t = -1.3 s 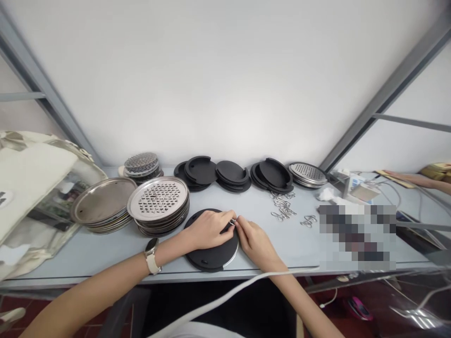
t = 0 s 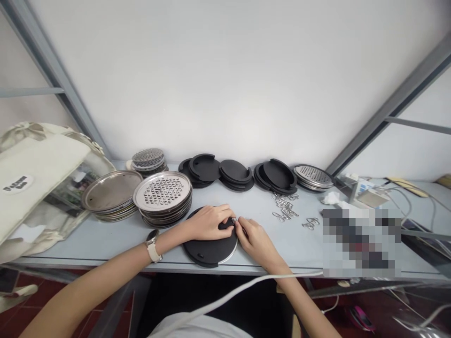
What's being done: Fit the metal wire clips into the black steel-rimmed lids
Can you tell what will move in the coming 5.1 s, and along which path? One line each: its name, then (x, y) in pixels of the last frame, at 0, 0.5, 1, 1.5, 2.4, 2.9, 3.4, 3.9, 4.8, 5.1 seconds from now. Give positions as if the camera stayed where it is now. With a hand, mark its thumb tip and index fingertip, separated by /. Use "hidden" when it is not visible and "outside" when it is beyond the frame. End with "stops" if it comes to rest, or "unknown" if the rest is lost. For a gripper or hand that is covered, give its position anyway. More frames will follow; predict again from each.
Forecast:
left hand: (230, 227)/(232, 222) (230, 228)/(231, 224) (230, 229)/(231, 223) (230, 231)/(229, 227) (230, 230)/(237, 216) (231, 230)/(233, 223) (231, 232)/(230, 226) (231, 232)/(232, 224) (228, 230)/(232, 217) (228, 228)/(223, 224)

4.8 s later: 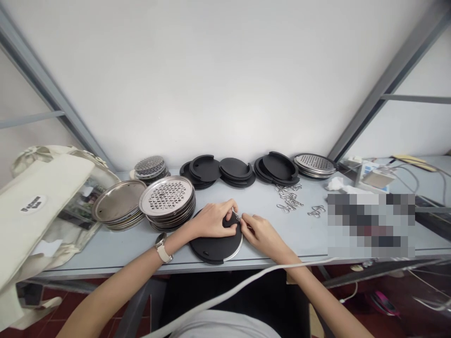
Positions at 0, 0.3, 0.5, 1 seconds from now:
left hand: (234, 226)/(236, 214) (234, 225)/(228, 221) stops

